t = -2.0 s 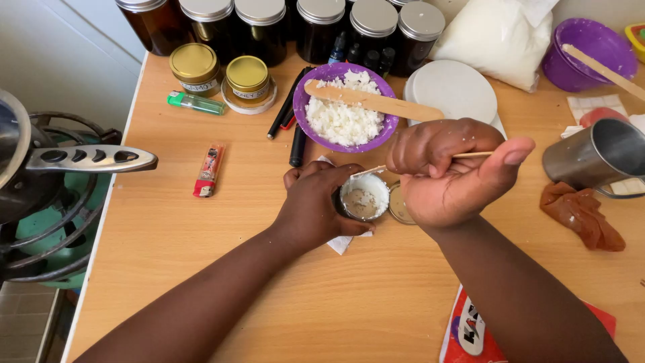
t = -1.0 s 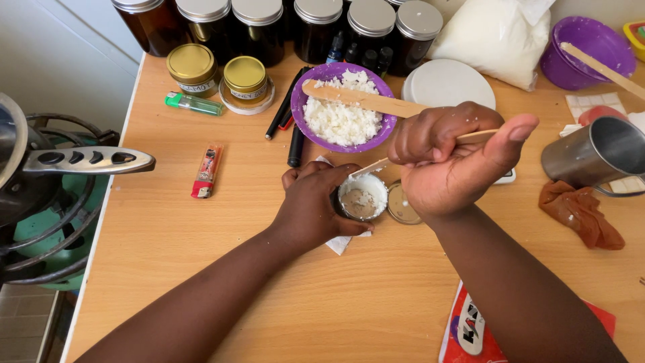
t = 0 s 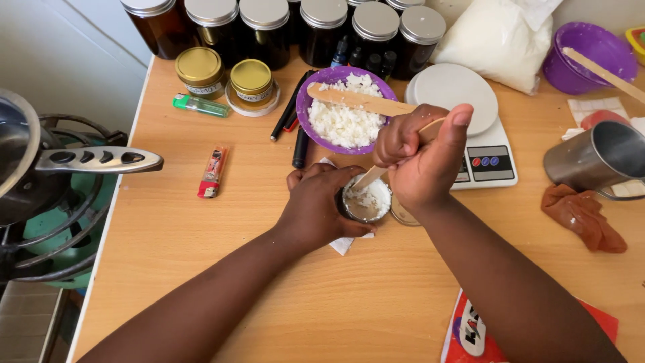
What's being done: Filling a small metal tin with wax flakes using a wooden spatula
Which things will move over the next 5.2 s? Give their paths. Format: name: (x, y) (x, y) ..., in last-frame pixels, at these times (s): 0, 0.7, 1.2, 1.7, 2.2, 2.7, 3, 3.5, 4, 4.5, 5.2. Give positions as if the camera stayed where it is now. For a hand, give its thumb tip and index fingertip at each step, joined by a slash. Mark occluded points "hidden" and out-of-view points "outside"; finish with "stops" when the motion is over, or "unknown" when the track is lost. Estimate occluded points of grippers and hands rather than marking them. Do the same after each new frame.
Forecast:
wooden spatula: (399, 151) (424, 165) (420, 163) (418, 157) (424, 171) (418, 174) (393, 174) (410, 189) (397, 186) (397, 151) (423, 156)
right hand: (468, 113)/(413, 152) (526, 141)/(443, 178) (517, 135)/(438, 173) (510, 114)/(441, 165) (521, 155)/(441, 185) (505, 161)/(431, 187) (460, 141)/(405, 186) (489, 202)/(416, 210) (466, 188)/(401, 204) (471, 115)/(414, 154) (520, 123)/(439, 163)

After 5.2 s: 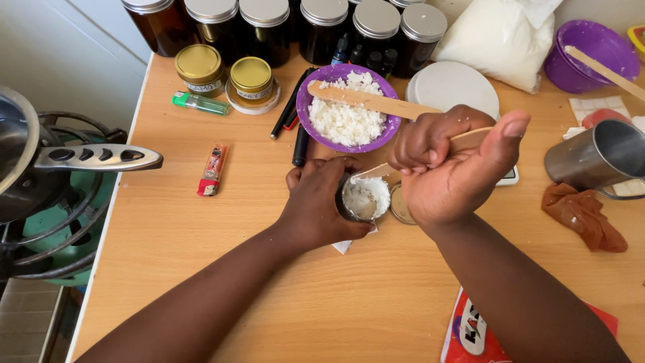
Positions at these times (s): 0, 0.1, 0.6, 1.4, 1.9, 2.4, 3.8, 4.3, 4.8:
wooden spatula: (423, 154) (421, 154) (395, 195) (397, 151) (412, 154) (420, 155) (423, 159) (407, 179) (398, 165)
right hand: (521, 122)/(439, 162) (515, 128)/(434, 163) (459, 219)/(394, 213) (467, 115)/(409, 157) (504, 124)/(432, 166) (515, 139)/(434, 165) (521, 151)/(439, 169) (482, 200)/(405, 193) (472, 173)/(406, 176)

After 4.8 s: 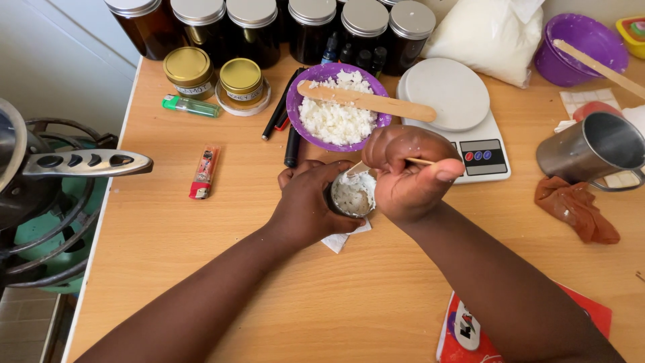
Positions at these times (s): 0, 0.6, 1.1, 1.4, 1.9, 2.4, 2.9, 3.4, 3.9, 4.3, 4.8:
wooden spatula: (388, 163) (383, 159) (411, 156) (414, 151) (409, 155) (394, 158) (396, 184) (369, 181) (382, 160) (411, 153) (393, 176)
right hand: (460, 170)/(397, 174) (453, 125)/(396, 171) (502, 144)/(424, 165) (511, 134)/(431, 157) (499, 145)/(426, 160) (474, 141)/(403, 169) (472, 201)/(399, 202) (425, 191)/(373, 192) (453, 130)/(398, 170) (507, 134)/(428, 161) (476, 201)/(400, 191)

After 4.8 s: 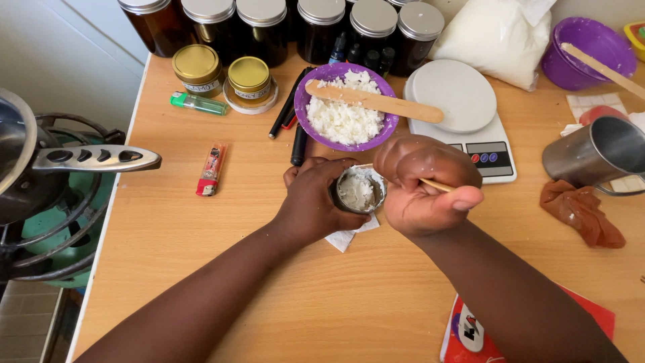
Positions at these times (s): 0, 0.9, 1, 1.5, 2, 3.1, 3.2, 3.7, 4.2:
wooden spatula: (403, 175) (417, 155) (420, 157) (420, 158) (409, 156) (382, 195) (391, 170) (410, 153) (410, 164)
left hand: (368, 220)/(359, 164) (369, 230)/(364, 171) (367, 231)/(364, 172) (368, 232)/(366, 172) (370, 237)/(367, 165) (362, 233)/(368, 182) (367, 236)/(368, 177) (370, 232)/(366, 176) (368, 236)/(369, 181)
right hand: (487, 201)/(408, 190) (506, 129)/(431, 163) (518, 140)/(435, 166) (516, 135)/(439, 168) (493, 126)/(423, 169) (414, 211)/(384, 201) (449, 152)/(401, 177) (481, 136)/(421, 151) (511, 146)/(428, 169)

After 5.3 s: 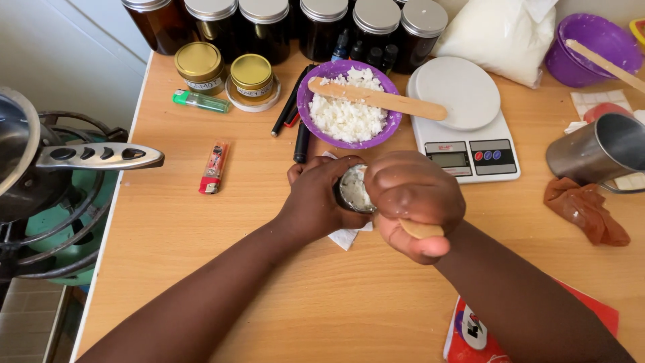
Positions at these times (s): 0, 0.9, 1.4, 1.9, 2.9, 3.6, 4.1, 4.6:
wooden spatula: (399, 206) (393, 158) (416, 171) (407, 193) (423, 144) (427, 154) (432, 160) (415, 171)
right hand: (443, 253)/(389, 221) (459, 135)/(402, 168) (508, 178)/(430, 186) (476, 226)/(401, 214) (514, 113)/(436, 157) (527, 137)/(437, 169) (533, 168)/(441, 180) (499, 185)/(428, 184)

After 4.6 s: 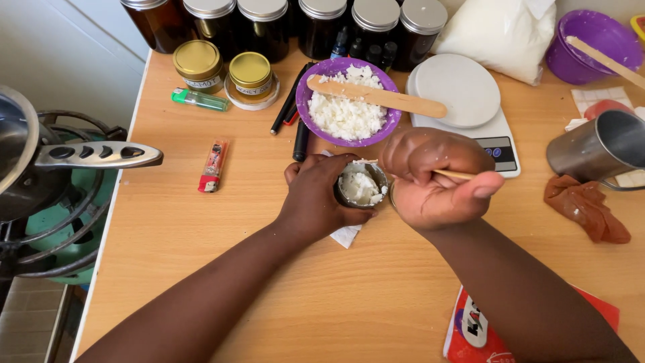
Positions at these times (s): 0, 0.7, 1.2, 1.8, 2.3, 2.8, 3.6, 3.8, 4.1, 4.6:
wooden spatula: (413, 168) (410, 182) (393, 153) (410, 189) (389, 180) (416, 178) (418, 154) (393, 175) (405, 179) (395, 140)
right hand: (497, 182)/(426, 181) (478, 207)/(405, 200) (461, 126)/(403, 163) (480, 217)/(407, 206) (442, 179)/(385, 193) (498, 189)/(419, 197) (508, 145)/(425, 166) (457, 150)/(399, 198) (481, 177)/(408, 198) (430, 100)/(387, 134)

